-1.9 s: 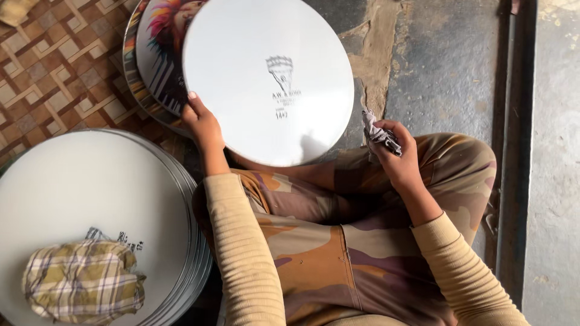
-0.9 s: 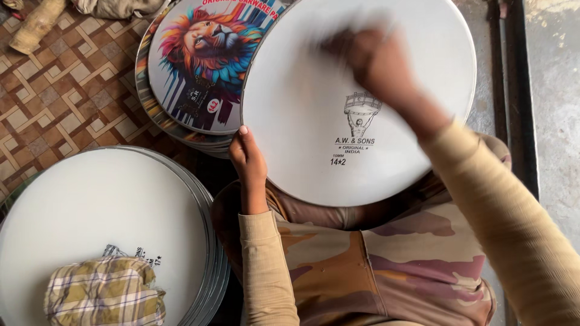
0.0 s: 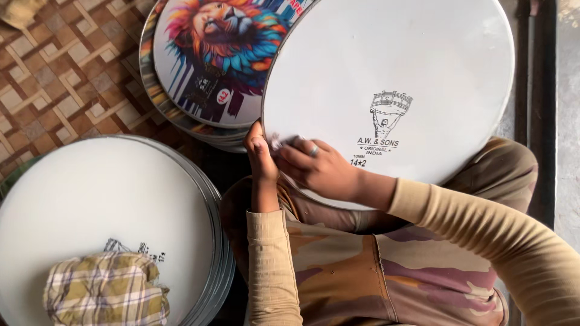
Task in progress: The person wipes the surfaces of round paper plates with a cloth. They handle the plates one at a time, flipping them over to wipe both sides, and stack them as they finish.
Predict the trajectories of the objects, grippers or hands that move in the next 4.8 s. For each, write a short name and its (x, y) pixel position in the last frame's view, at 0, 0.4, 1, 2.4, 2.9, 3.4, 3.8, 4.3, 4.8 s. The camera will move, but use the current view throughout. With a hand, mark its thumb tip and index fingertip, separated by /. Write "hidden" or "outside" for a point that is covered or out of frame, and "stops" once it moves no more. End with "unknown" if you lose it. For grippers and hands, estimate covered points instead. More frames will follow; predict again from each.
white round plate with black logo: (388, 95) (388, 101) (387, 95) (374, 109) (381, 105) (383, 102) (409, 85) (405, 91) (351, 118)
small grey wiping cloth: (283, 148) (425, 11) (463, 13) (446, 152) (451, 148) outside (331, 155) (313, 188) (459, 143)
left hand: (253, 140)/(275, 133) (272, 145)/(282, 135) (292, 122)/(284, 128) (296, 122)/(284, 124) (291, 114)/(278, 124) (272, 119)/(277, 134) (282, 114)/(283, 115) (279, 110)/(285, 124) (253, 140)/(257, 132)
right hand: (301, 168)/(287, 153) outside (466, 20)/(450, 7) (447, 161)/(427, 150) (445, 178)/(434, 159) (414, 36)/(402, 26) (354, 169)/(340, 162) (329, 206)/(311, 197) (452, 157)/(454, 140)

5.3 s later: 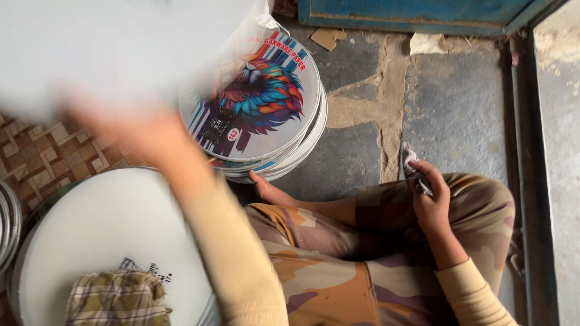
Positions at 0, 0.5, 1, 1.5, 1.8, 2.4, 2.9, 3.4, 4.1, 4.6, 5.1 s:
white plate with rainbow lion print: (249, 95) (249, 95) (255, 89) (260, 83) (257, 86) (296, 122) (308, 112) (361, 140) (340, 119) (342, 132) (338, 134)
small grey wiping cloth: (415, 170) (411, 167) (408, 168) (408, 167) (405, 166) (409, 165) (413, 166) (462, 180) (348, 58) (320, 98) (292, 116)
left hand: (128, 129)/(118, 107) (257, 147)/(233, 136) (285, 139)/(274, 122) (315, 138)/(315, 128) (304, 120)/(300, 106) (244, 132)/(216, 139) (225, 120)/(227, 124) (259, 118)/(261, 118) (271, 108)/(266, 126) (261, 108)/(265, 124) (248, 121)/(274, 109)
right hand: (411, 177)/(415, 164) (408, 175)/(409, 162) (405, 173)/(404, 160) (404, 174)/(403, 161) (403, 175)/(402, 160) (405, 173)/(406, 161) (409, 173)/(412, 157) (459, 189)/(469, 173) (355, 97)/(349, 75) (331, 129)/(323, 116) (310, 129)/(305, 124)

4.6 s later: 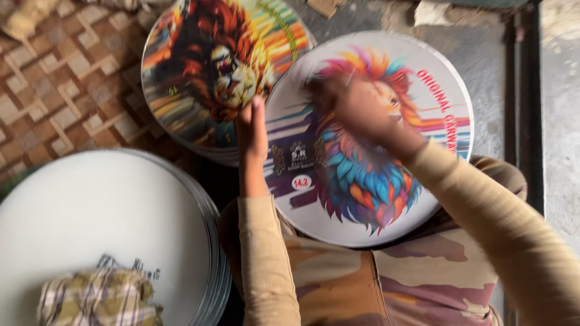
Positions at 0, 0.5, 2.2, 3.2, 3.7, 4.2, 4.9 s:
white plate with rainbow lion print: (367, 139) (370, 136) (363, 126) (356, 139) (358, 145) (361, 145) (365, 141)
small grey wiping cloth: (319, 89) (290, 109) (354, 180) (371, 221) (360, 170) (424, 72) (354, 57)
left hand: (256, 100)/(259, 118) (241, 115)/(268, 101) (250, 112)/(261, 107) (263, 104)/(258, 120) (274, 109)/(267, 116) (274, 114)/(270, 115) (272, 111)/(274, 110)
right hand: (331, 123)/(322, 109) (310, 124)/(304, 118) (388, 191)/(365, 186) (387, 238)/(377, 226) (368, 198)/(359, 183) (410, 105)/(407, 97) (346, 102)/(338, 85)

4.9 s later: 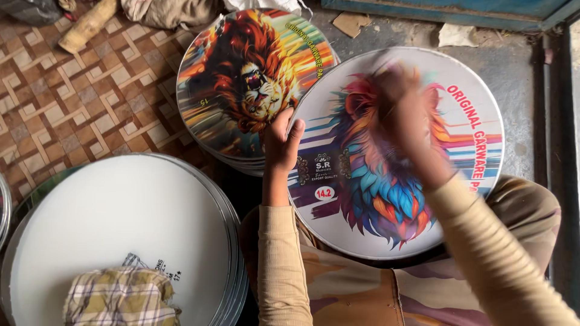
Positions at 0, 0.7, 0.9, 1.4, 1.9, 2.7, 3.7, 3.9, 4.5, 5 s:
white plate with rainbow lion print: (394, 152) (340, 148) (271, 128) outside hidden hidden hidden hidden hidden hidden
plate with roaring crowned lion print: (252, 83) (252, 83) (252, 83) (252, 83) (252, 83) (282, 90) (469, 182) (481, 189) (457, 162) (439, 142)
small grey wiping cloth: (385, 68) (453, 182) (426, 182) (408, 185) (404, 181) (411, 184) (531, 195) (541, 202) (396, 277) (428, 225)
left hand: (302, 120)/(303, 118) (242, 161)/(242, 157) (193, 201)/(196, 196) (152, 27)/outside (253, 112)/(229, 101) (246, 140)/(226, 137) (256, 142)/(254, 125) (253, 140)/(250, 119) (295, 148)/(284, 133) (279, 114)/(276, 106)
right hand: (375, 113)/(367, 96) (451, 194)/(455, 173) (430, 189)/(432, 170) (410, 188)/(408, 172) (410, 185)/(404, 170) (412, 189)/(408, 174) (556, 186)/(521, 158) (532, 190)/(516, 160) (402, 267)/(397, 248) (428, 263)/(424, 235)

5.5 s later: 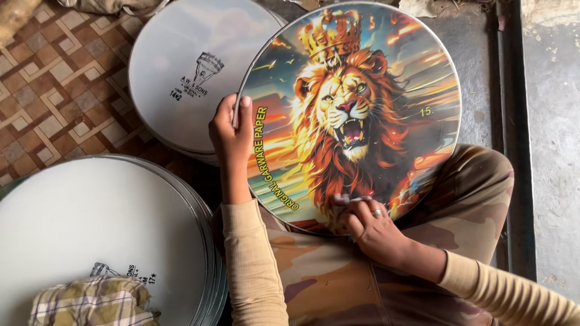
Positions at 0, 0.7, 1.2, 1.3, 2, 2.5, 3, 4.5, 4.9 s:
small grey wiping cloth: (349, 208) (267, 148) (249, 61) (246, 128) (295, 68) (353, 18) (348, 164) (435, 84) (388, 211)
left hand: (245, 101)/(244, 102) (223, 119)/(245, 97) (204, 119)/(243, 98) (198, 117)/(240, 95) (238, 117)/(249, 99) (248, 117)/(252, 99) (250, 110)/(252, 94) (252, 111)/(252, 102) (264, 100)/(250, 102)
right hand: (353, 233)/(339, 215) (278, 157)/(257, 144) (253, 88)/(246, 73) (262, 136)/(245, 121) (317, 119)/(300, 100) (357, 51)/(344, 38) (369, 166)/(359, 154) (445, 115)/(435, 109) (410, 236)/(394, 223)

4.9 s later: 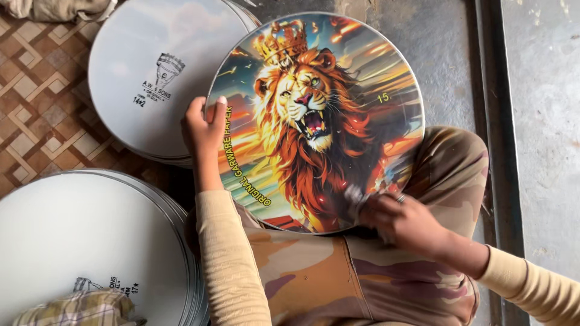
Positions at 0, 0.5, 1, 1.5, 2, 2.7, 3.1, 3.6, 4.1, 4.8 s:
plate with roaring crowned lion print: (314, 122) (313, 127) (313, 129) (309, 124) (304, 120) (228, 89) (78, 76) hidden hidden hidden
small grey wiping cloth: (358, 201) (333, 177) (348, 136) (364, 129) (310, 101) (389, 139) (372, 141) (374, 142) (366, 146) (360, 144)
left hand: (222, 103)/(209, 106) (216, 102)/(213, 118) (222, 104)/(218, 112) (216, 108)/(212, 109) (219, 108)/(206, 105) (155, 178)/(145, 161) (69, 219)/(47, 192) outside (164, 143)/(143, 154) (177, 146)/(142, 176)
right hand: (380, 224)/(364, 213) (363, 204)/(345, 195) (362, 163)/(347, 147) (368, 150)/(356, 135) (322, 123)/(304, 107) (388, 146)/(392, 127) (372, 143)/(372, 126) (373, 147)/(371, 130) (364, 147)/(363, 132) (356, 150)/(355, 136)

